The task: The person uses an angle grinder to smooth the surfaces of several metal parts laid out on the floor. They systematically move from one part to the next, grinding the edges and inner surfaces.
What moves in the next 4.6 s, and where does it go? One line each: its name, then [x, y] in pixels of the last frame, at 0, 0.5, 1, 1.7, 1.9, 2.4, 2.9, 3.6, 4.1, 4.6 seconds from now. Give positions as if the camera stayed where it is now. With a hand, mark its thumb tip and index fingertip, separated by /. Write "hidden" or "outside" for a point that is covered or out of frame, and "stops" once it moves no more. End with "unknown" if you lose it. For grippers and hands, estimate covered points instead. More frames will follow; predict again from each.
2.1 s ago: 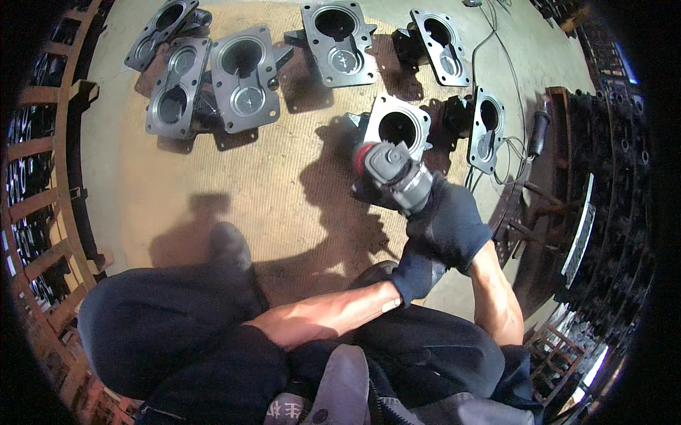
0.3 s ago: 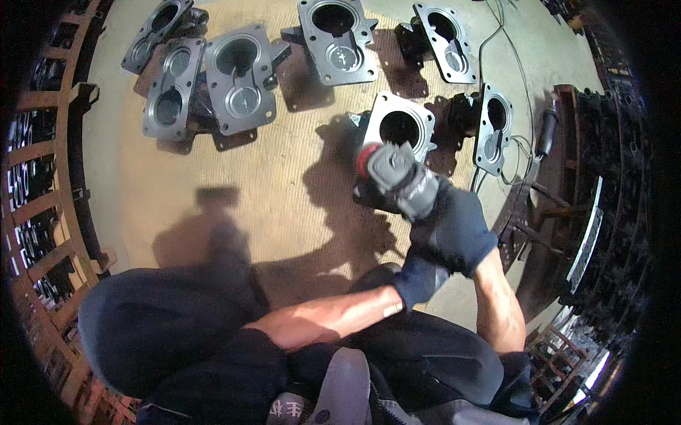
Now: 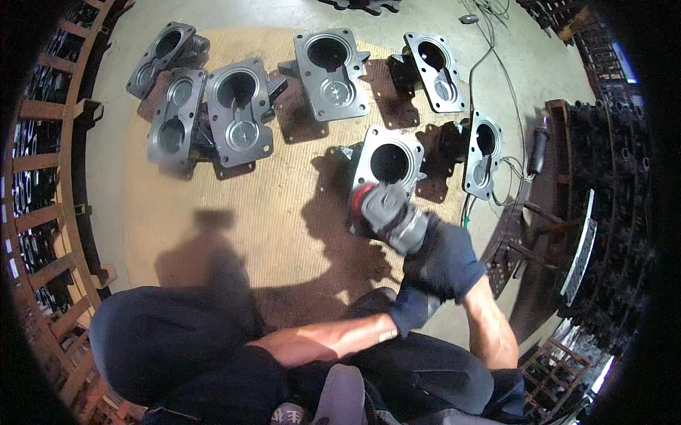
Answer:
grey angle grinder with red wheel: [401, 223] [417, 191] [402, 234] [394, 254] [398, 238] [397, 244] [403, 219] [403, 232] [419, 257] [435, 249]
left hand: [439, 263]/[450, 253] [453, 248]/[462, 233] [444, 292]/[447, 274] [441, 300]/[445, 282] [439, 296]/[444, 279] [440, 294]/[445, 278] [442, 270]/[449, 255] [444, 288]/[448, 270] [446, 316]/[450, 305] [455, 315]/[457, 300]
right hand: [411, 254]/[425, 227] [419, 229]/[431, 199] [402, 267]/[415, 238] [393, 288]/[408, 254] [401, 275]/[414, 246] [397, 278]/[411, 247] [406, 257]/[416, 229] [404, 268]/[419, 236] [416, 290]/[430, 262] [426, 285]/[442, 258]

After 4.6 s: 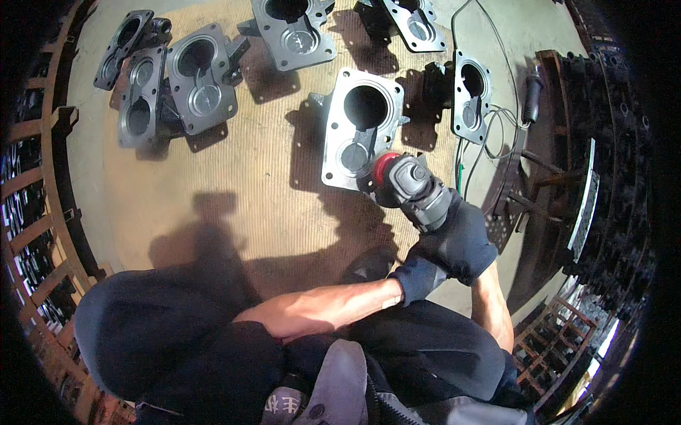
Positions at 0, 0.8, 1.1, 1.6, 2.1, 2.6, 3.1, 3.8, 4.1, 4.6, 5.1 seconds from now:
grey angle grinder with red wheel: [425, 200] [422, 174] [425, 189] [425, 191] [437, 167] [428, 169] [432, 157] [416, 199] [395, 155] [396, 155] [386, 152]
left hand: [455, 270]/[455, 253] [446, 245]/[450, 232] [450, 260]/[452, 243] [450, 255]/[453, 241] [450, 218]/[457, 211] [447, 218]/[454, 208] [456, 216]/[461, 199] [445, 253]/[450, 233] [438, 223]/[442, 206] [445, 225]/[449, 206] [440, 220]/[444, 202]
right hand: [417, 239]/[432, 208] [417, 212]/[428, 185] [419, 220]/[431, 190] [417, 223]/[432, 197] [427, 196]/[438, 169] [426, 198]/[437, 171] [429, 186]/[439, 157] [415, 228]/[429, 200] [396, 194]/[407, 164] stops

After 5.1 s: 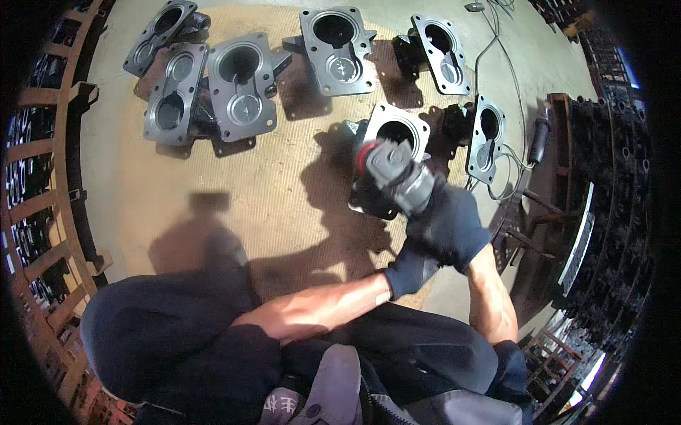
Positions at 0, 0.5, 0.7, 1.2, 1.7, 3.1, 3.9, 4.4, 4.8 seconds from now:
grey angle grinder with red wheel: [408, 183] [408, 189] [403, 225] [399, 210] [449, 151] [542, 166] [461, 114] [379, 131] [378, 139]
metal casting with flange and bore: [390, 149] [390, 149] [390, 149] [390, 149] [390, 149] [378, 159] [444, 176] [436, 161] [436, 161]
left hand: [447, 250]/[451, 234] [443, 241]/[449, 231] [440, 262]/[444, 249] [438, 266]/[443, 249] [475, 231]/[476, 218] [378, 157]/[340, 114] [459, 255]/[464, 209] [423, 222]/[436, 198] [421, 228]/[434, 208]
right hand: [412, 224]/[424, 195] [408, 225]/[424, 198] [404, 254]/[420, 225] [407, 243]/[421, 214] [448, 189]/[456, 167] [524, 200]/[530, 181] [454, 152]/[458, 125] [375, 156]/[392, 132] [381, 168]/[399, 139]

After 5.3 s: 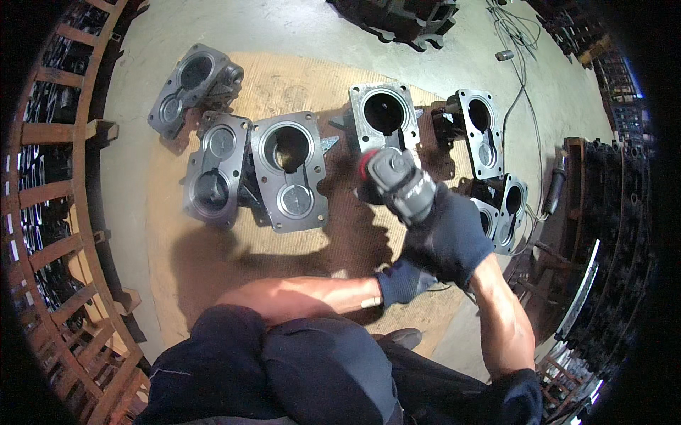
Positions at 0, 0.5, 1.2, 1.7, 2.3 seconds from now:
grey angle grinder with red wheel: [408, 191] [406, 146] [433, 120] [391, 112] [411, 119]
left hand: [444, 274]/[451, 255] [445, 226]/[453, 210] [465, 199]/[474, 187] [442, 189]/[450, 177] [456, 201]/[458, 184]
right hand: [414, 226]/[426, 202] [410, 190]/[423, 158] [430, 151]/[438, 132] [406, 146]/[413, 124] [418, 154]/[424, 131]

